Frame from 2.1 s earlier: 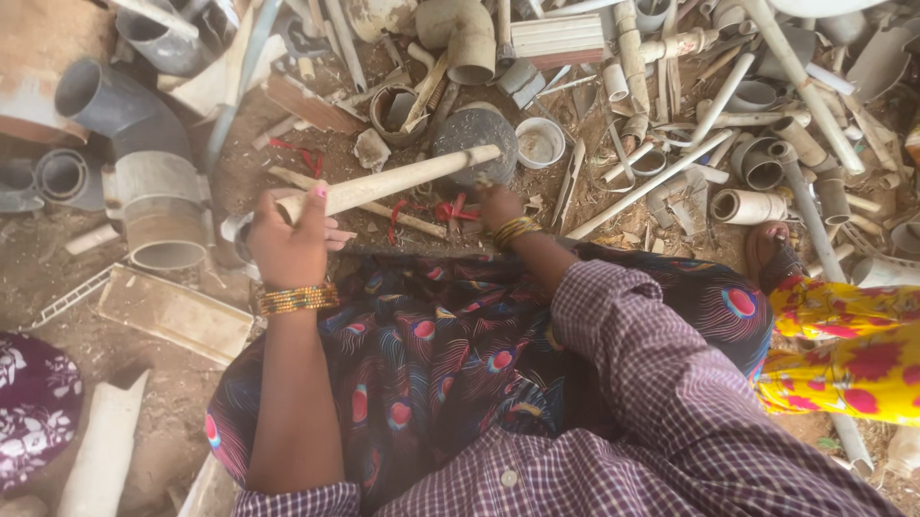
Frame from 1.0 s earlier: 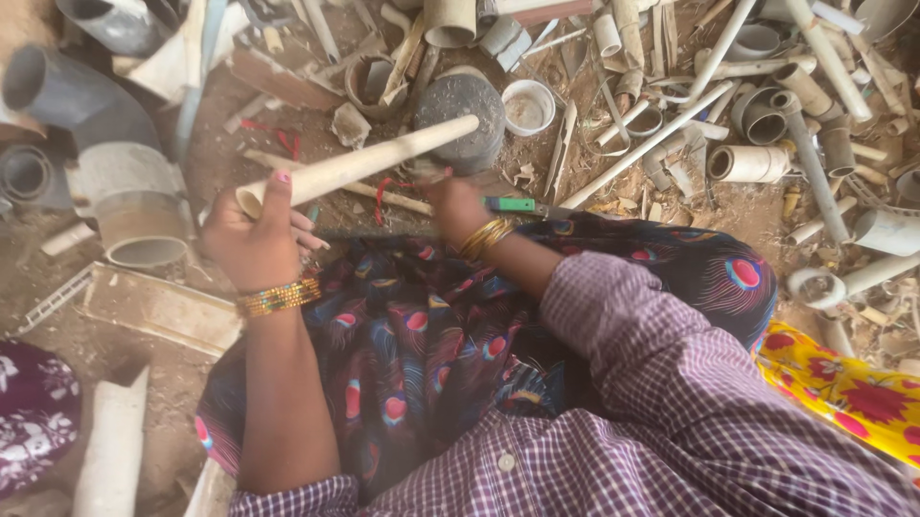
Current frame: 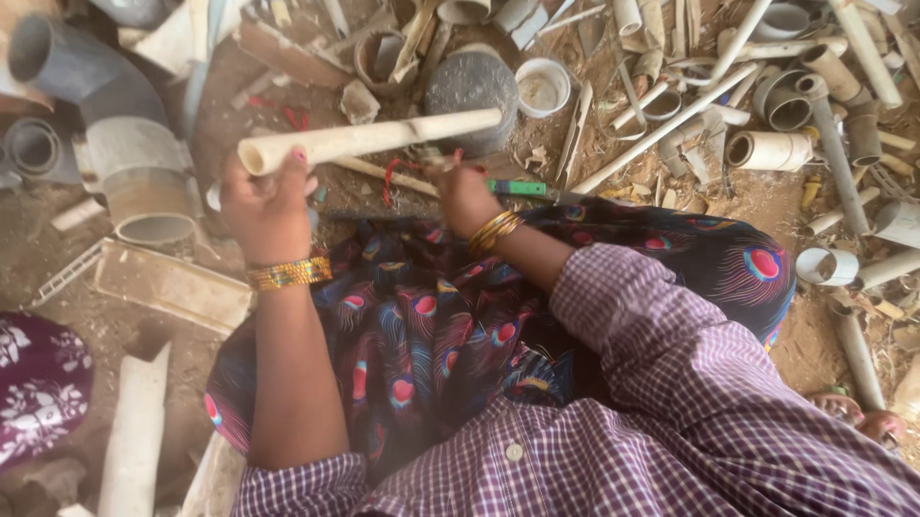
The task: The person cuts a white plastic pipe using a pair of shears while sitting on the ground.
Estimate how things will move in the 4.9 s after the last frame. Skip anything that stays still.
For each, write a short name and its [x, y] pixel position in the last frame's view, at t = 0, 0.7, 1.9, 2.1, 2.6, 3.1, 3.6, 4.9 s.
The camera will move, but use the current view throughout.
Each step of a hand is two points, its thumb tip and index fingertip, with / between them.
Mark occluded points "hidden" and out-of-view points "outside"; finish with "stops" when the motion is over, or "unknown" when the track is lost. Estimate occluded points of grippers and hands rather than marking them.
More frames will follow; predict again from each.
white plastic pipe: [371, 138] [350, 142] [372, 149] [359, 141] [362, 145] [374, 139] [376, 149] [392, 161]
long blade with cloth-wrapped handle: [430, 157] [502, 147] [424, 162] [484, 139] [497, 140] [501, 136] [442, 179] [415, 164]
left hand: [298, 157]/[278, 147] [269, 157]/[257, 156] [280, 153]/[275, 177] [266, 154]/[262, 193] [275, 159]/[269, 199] [299, 168]/[287, 206] [337, 170]/[310, 188] [300, 170]/[310, 201]
right hand: [446, 196]/[452, 186] [482, 188]/[487, 173] [448, 178]/[452, 171] [460, 173]/[468, 162] [483, 158]/[489, 164] [489, 167]/[495, 155] [457, 199]/[465, 193] [436, 208]/[441, 205]

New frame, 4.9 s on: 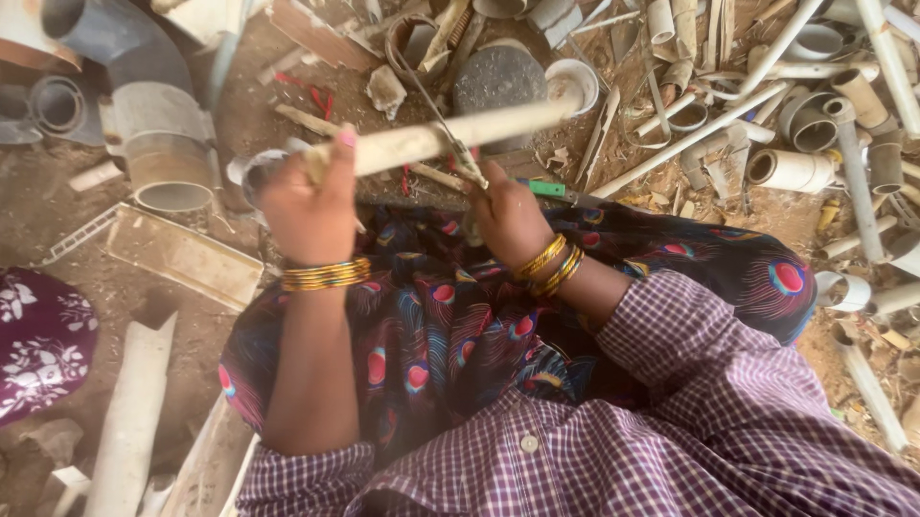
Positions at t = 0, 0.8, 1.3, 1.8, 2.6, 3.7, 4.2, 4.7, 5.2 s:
white plastic pipe: [438, 138] [438, 124] [432, 122] [434, 122] [447, 120] [442, 117] [444, 118] [463, 130] [438, 124]
long blade with cloth-wrapped handle: [454, 145] [445, 171] [452, 172] [459, 170] [415, 172] [467, 141] [438, 195] [423, 182] [437, 195]
left hand: [347, 137]/[351, 170] [370, 136]/[358, 143] [361, 128]/[358, 142] [372, 138]/[361, 152] [386, 144]/[373, 165] [396, 152]/[378, 132] [374, 139]/[372, 154] [359, 143]/[369, 152] [349, 137]/[356, 143]
right hand: [470, 192]/[475, 190] [458, 200]/[461, 195] [462, 209]/[468, 197] [469, 214]/[469, 203] [446, 210]/[439, 203] [472, 187]/[478, 182] [459, 217]/[459, 211] [450, 233]/[453, 218] [452, 212]/[458, 207]

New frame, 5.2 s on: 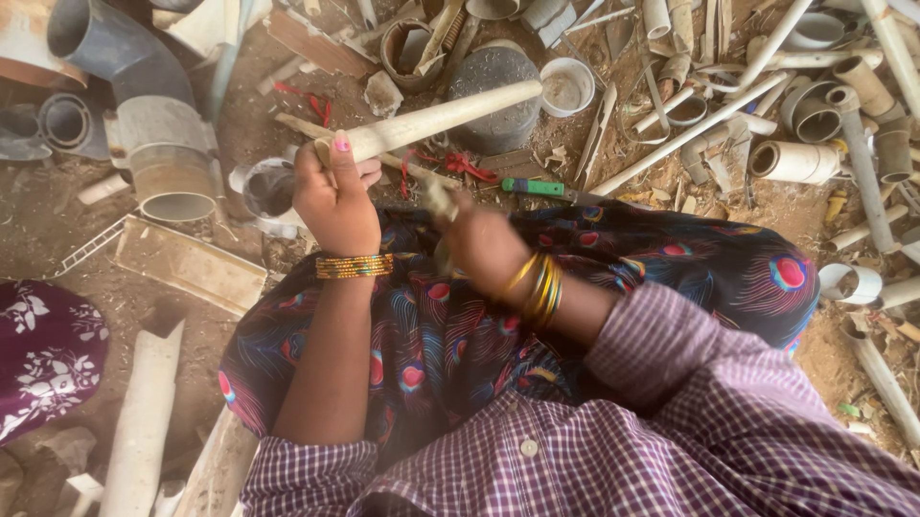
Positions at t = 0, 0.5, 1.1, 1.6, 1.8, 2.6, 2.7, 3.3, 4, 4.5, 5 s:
white plastic pipe: [430, 121] [435, 116] [429, 115] [432, 111] [434, 112] [434, 115] [433, 113] [440, 115] [442, 116] [446, 112] [450, 109]
long blade with cloth-wrapped handle: [433, 192] [447, 164] [446, 156] [416, 185] [414, 193] [412, 175] [413, 176] [414, 209] [429, 210] [432, 206] [416, 190]
left hand: [339, 137]/[347, 143] [341, 137]/[350, 147] [340, 138]/[347, 148] [341, 140]/[351, 139] [339, 140]/[354, 138] [346, 143]/[352, 133] [348, 144]/[352, 131] [347, 147]/[370, 137] [356, 157]/[374, 134] [368, 160]/[379, 137] [372, 159]/[380, 138]
right hand: [448, 209]/[455, 204] [448, 213]/[451, 201] [443, 214]/[447, 204] [430, 225]/[428, 217] [427, 227]/[429, 220] [431, 226]/[433, 219] [433, 224]/[433, 217] [439, 236]/[435, 229] [443, 224]/[447, 215] stops

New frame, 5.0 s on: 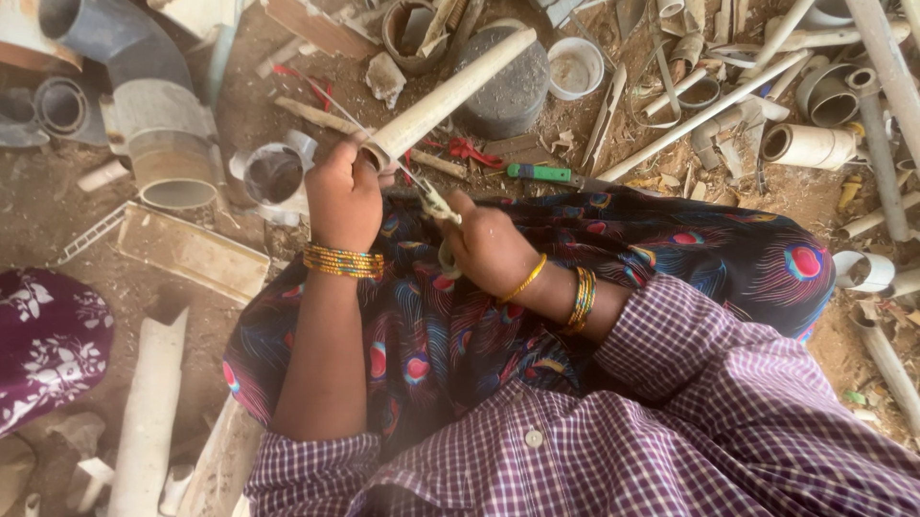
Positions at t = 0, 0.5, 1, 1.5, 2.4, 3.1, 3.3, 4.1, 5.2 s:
white plastic pipe: [447, 96] [452, 97] [453, 94] [449, 95] [442, 95] [450, 111] [449, 108] [444, 106] [411, 100]
long blade with cloth-wrapped handle: [414, 181] [419, 179] [414, 182] [422, 191] [473, 125] [457, 146] [436, 180] [433, 156] [455, 115]
left hand: [369, 149]/[376, 127] [372, 156]/[381, 131] [374, 156]/[386, 139] [374, 153]/[385, 144] [343, 148]/[364, 152] [366, 169]/[384, 171] [365, 166]/[382, 172] [346, 170]/[363, 166] [403, 114]/[381, 92]
right hand: [448, 216]/[450, 207] [456, 216]/[458, 204] [449, 236]/[451, 225] [451, 222]/[448, 207] [471, 206]/[473, 191] [455, 228]/[460, 217] [457, 228]/[468, 212] [471, 199]/[474, 186] [477, 166]/[485, 159]

